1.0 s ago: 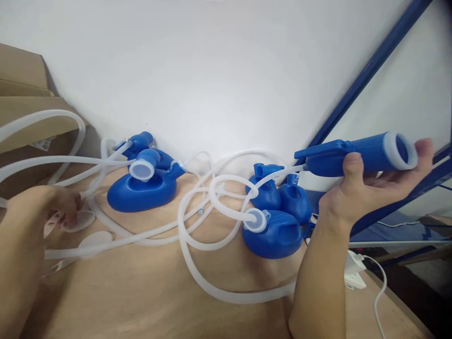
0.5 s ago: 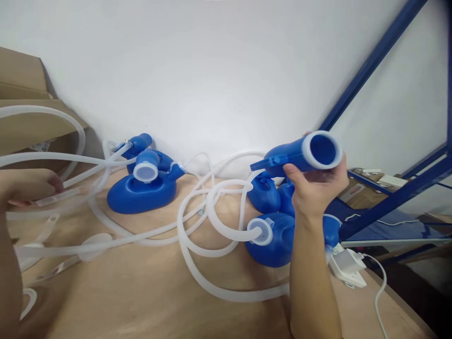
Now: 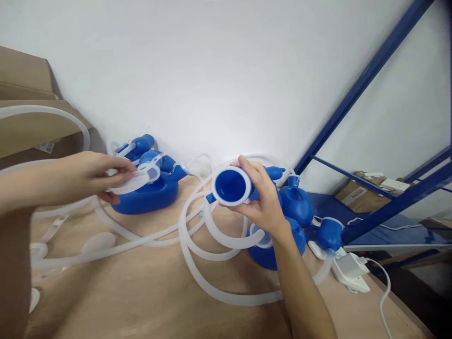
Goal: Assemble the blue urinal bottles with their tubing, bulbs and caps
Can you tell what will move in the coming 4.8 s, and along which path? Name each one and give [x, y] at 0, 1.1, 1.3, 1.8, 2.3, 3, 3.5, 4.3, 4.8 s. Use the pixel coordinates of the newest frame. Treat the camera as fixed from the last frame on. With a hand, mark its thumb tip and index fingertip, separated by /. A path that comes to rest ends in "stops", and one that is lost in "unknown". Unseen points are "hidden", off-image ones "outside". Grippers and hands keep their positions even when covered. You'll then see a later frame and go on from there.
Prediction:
blue urinal funnel with handle: [234, 187] [237, 195] [235, 193] [237, 197] [235, 197] [230, 194] [217, 187] [209, 192] [207, 188]
translucent cap with strap: [127, 182] [215, 196] [212, 197] [218, 202] [216, 203] [205, 194] [195, 181] [189, 180] [184, 180]
white corrugated tube: [220, 237] [228, 246] [229, 247] [232, 248] [233, 249] [234, 253] [235, 258] [239, 283] [220, 232]
left hand: [135, 171]/[144, 169] [213, 209]/[234, 172] [206, 202]/[223, 184] [197, 209]/[236, 209] [197, 204]/[228, 191] [217, 206]/[212, 173] [215, 193]/[198, 167] [201, 190]/[213, 161] [200, 176]/[202, 145]
right hand: [220, 202]/[235, 155] [213, 212]/[215, 169] [214, 209]/[215, 172] [221, 208]/[216, 176] [220, 203]/[215, 174] [210, 214]/[225, 160] [211, 208]/[214, 169] [227, 203]/[215, 166] [203, 209]/[207, 169]

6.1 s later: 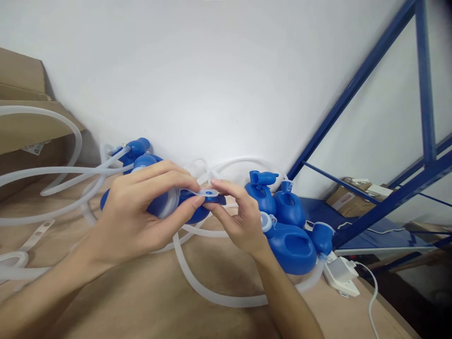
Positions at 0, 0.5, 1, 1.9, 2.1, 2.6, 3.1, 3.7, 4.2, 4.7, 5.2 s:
blue urinal funnel with handle: [189, 205] [184, 206] [188, 209] [196, 215] [196, 215] [197, 218] [202, 220] [201, 210] [197, 214] stops
translucent cap with strap: [164, 202] [162, 201] [167, 201] hidden hidden hidden hidden hidden hidden hidden [173, 211]
left hand: [200, 196]/[202, 193] [191, 194]/[195, 197] [194, 190]/[204, 186] [192, 193]/[208, 194] [194, 197]/[209, 195] [189, 198]/[212, 201] [198, 202]/[209, 212] [199, 196]/[214, 194] [198, 195]/[217, 196] [196, 193]/[213, 200] [201, 203]/[222, 202]
right hand: [207, 204]/[206, 182] [208, 208]/[197, 202] [209, 210]/[190, 204] [211, 210]/[203, 210] [211, 210]/[203, 212] [212, 210]/[203, 202] [215, 214]/[194, 205] [217, 212]/[204, 209] [217, 214]/[204, 210] [219, 213]/[203, 212] [222, 212]/[207, 210]

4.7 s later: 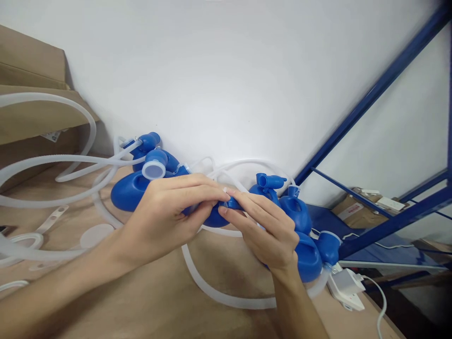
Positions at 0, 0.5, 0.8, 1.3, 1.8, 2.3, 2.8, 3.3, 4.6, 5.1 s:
blue urinal funnel with handle: [213, 214] [216, 215] [215, 217] [218, 223] [218, 218] [222, 221] [222, 220] [217, 204] hidden hidden
translucent cap with strap: hidden [189, 208] [189, 202] [195, 209] [195, 208] [196, 217] [198, 227] [197, 203] hidden hidden
blue urinal bottle: [301, 257] [301, 257] [301, 257] [301, 257] [301, 257] [301, 257] [301, 257] [301, 257] [288, 247] [261, 244]
white corrugated tube: [222, 233] [226, 233] [234, 236] hidden hidden hidden hidden [227, 233] hidden hidden
left hand: [213, 193]/[231, 201] [219, 203]/[242, 204] [217, 196]/[234, 201] [218, 202]/[235, 203] [220, 202]/[237, 202] [216, 202]/[232, 208] [222, 222]/[247, 204] [217, 210]/[224, 190] unknown
right hand: [232, 214]/[219, 212] [235, 214]/[223, 211] [233, 207]/[231, 199] [222, 227]/[231, 194] [228, 215]/[234, 198] [228, 221]/[241, 207] [234, 209]/[243, 199] [234, 197]/[224, 198] [279, 233]/[276, 214] [245, 205]/[247, 210]

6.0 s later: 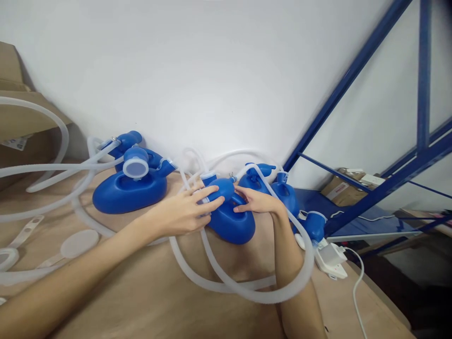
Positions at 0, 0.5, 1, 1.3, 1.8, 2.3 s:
blue urinal funnel with handle: [219, 190] [217, 179] [254, 154] [256, 142] [213, 139] [170, 154]
translucent cap with strap: [193, 162] [223, 157] [244, 153] [244, 135] [194, 131] hidden
blue urinal bottle: [232, 219] [227, 227] [260, 199] [247, 185] [178, 182] [165, 193]
white corrugated tube: [290, 292] [275, 302] [322, 282] [315, 285] [351, 248] [285, 231]
blue urinal bottle with capped funnel: [130, 191] [130, 191] [132, 191] [124, 186] [121, 190] [120, 187]
left hand: [209, 217]/[206, 216] [210, 205]/[220, 205] [158, 168]/[159, 157] [143, 156]/[143, 158] [144, 160]/[150, 152] [145, 164]/[149, 156]
right hand: [231, 210]/[223, 193] [224, 216]/[219, 200] [260, 170]/[263, 165] [256, 161]/[262, 153] [178, 182]/[197, 145] [148, 199]/[160, 168]

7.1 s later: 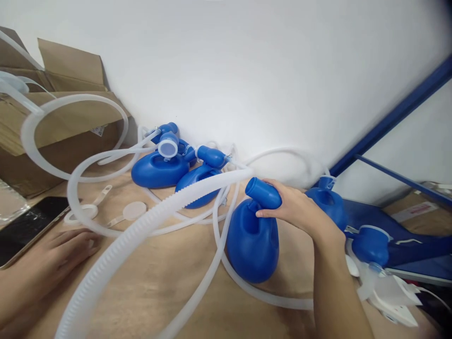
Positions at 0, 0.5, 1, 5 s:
blue urinal bottle: [252, 240] [253, 242] [266, 251] [266, 242]
blue urinal funnel with handle: [263, 193] [266, 194] [289, 205] [262, 194]
white plastic ring: [79, 218] [186, 203] [273, 191] [248, 193]
right hand: [254, 209]/[259, 180] [258, 210]/[263, 182] [284, 230]/[275, 189] [261, 208]/[265, 178]

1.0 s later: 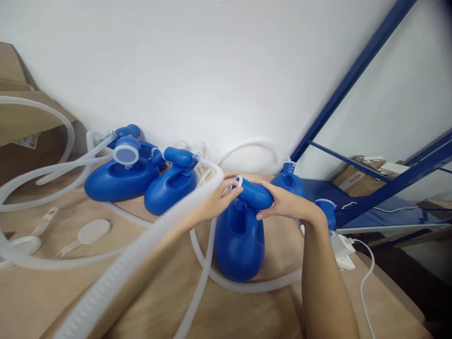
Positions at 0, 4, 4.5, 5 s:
blue urinal bottle: [239, 241] [241, 232] [239, 232] [246, 240]
blue urinal funnel with handle: [255, 194] [234, 188] [230, 188] [238, 209]
white plastic ring: [239, 184] [221, 189] [217, 189] [237, 220]
white plastic ring: [23, 246] hidden hidden [121, 229]
right hand: [253, 218]/[243, 181] [233, 202]/[234, 172] [231, 201]/[231, 173] [241, 220]/[226, 194]

